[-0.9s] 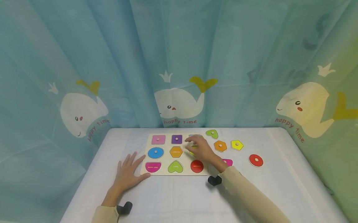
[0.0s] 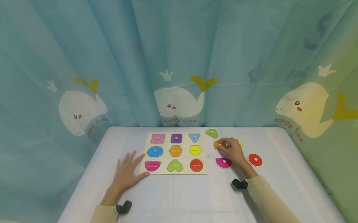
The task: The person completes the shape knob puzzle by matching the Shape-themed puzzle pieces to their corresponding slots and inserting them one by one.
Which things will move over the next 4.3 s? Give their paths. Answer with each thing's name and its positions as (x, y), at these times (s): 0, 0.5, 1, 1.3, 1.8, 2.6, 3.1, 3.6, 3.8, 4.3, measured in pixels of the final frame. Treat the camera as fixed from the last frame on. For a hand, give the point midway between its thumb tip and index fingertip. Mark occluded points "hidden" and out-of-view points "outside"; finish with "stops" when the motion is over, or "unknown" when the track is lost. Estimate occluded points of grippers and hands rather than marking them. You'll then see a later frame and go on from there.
orange hexagon puzzle piece: (220, 145) (220, 145) (220, 145) (219, 144) (210, 140) (184, 145) (176, 150) stops
right hand: (219, 145) (221, 146) (221, 146) (220, 144) (210, 141) (184, 145) (177, 150) (176, 151) stops

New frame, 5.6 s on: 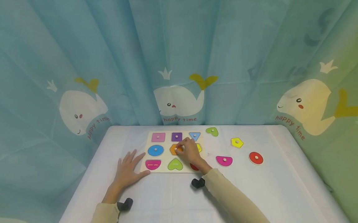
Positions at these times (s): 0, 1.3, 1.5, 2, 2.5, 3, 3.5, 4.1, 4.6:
right hand: (176, 150) (175, 150) (177, 148) (190, 139) (204, 136) (227, 135) (238, 140) (238, 143) (238, 143)

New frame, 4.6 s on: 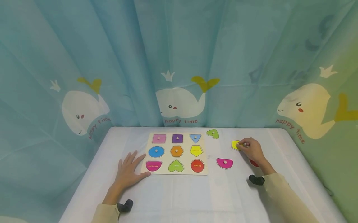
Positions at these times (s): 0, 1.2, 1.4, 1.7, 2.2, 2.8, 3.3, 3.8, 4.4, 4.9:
yellow pentagon puzzle piece: (237, 145) (211, 145) (207, 146) (203, 147) (198, 149) stops
right hand: (239, 146) (212, 145) (208, 146) (203, 147) (197, 150) (196, 151) (196, 151) (196, 152) (196, 151) (200, 149)

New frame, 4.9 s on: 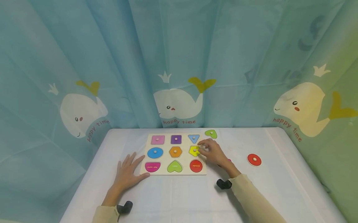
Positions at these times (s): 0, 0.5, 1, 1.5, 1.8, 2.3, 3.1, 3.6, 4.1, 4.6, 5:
magenta semicircle puzzle piece: (224, 162) (224, 162) (224, 162) (222, 162) (222, 161) (223, 161) (222, 158) (213, 151) (190, 150) (169, 155) (157, 161)
right hand: (198, 149) (212, 149) (221, 160) (223, 162) (224, 162) (224, 162) (224, 158) (213, 152) (190, 150) (169, 155) (156, 160)

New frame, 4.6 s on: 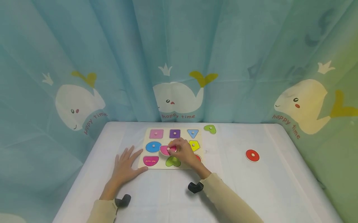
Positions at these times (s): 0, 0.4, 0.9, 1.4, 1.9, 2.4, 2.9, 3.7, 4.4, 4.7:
magenta semicircle puzzle piece: (168, 151) (156, 156) (151, 160) stops
right hand: (168, 150) (154, 155) (150, 159) (149, 160) (150, 160) (160, 147) (186, 130) (210, 129) stops

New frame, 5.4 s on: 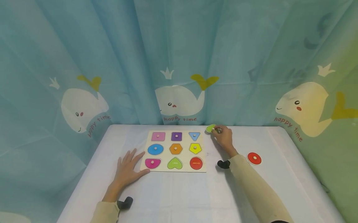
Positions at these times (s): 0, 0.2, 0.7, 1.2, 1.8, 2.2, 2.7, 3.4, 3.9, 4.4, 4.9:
green heart puzzle piece: (212, 129) (211, 129) (207, 134) (198, 140) (184, 151) (177, 160) (175, 163) stops
right hand: (214, 130) (213, 130) (207, 134) (198, 140) (184, 152) (177, 160) (175, 164) (175, 164) (180, 156) (209, 145) (244, 145)

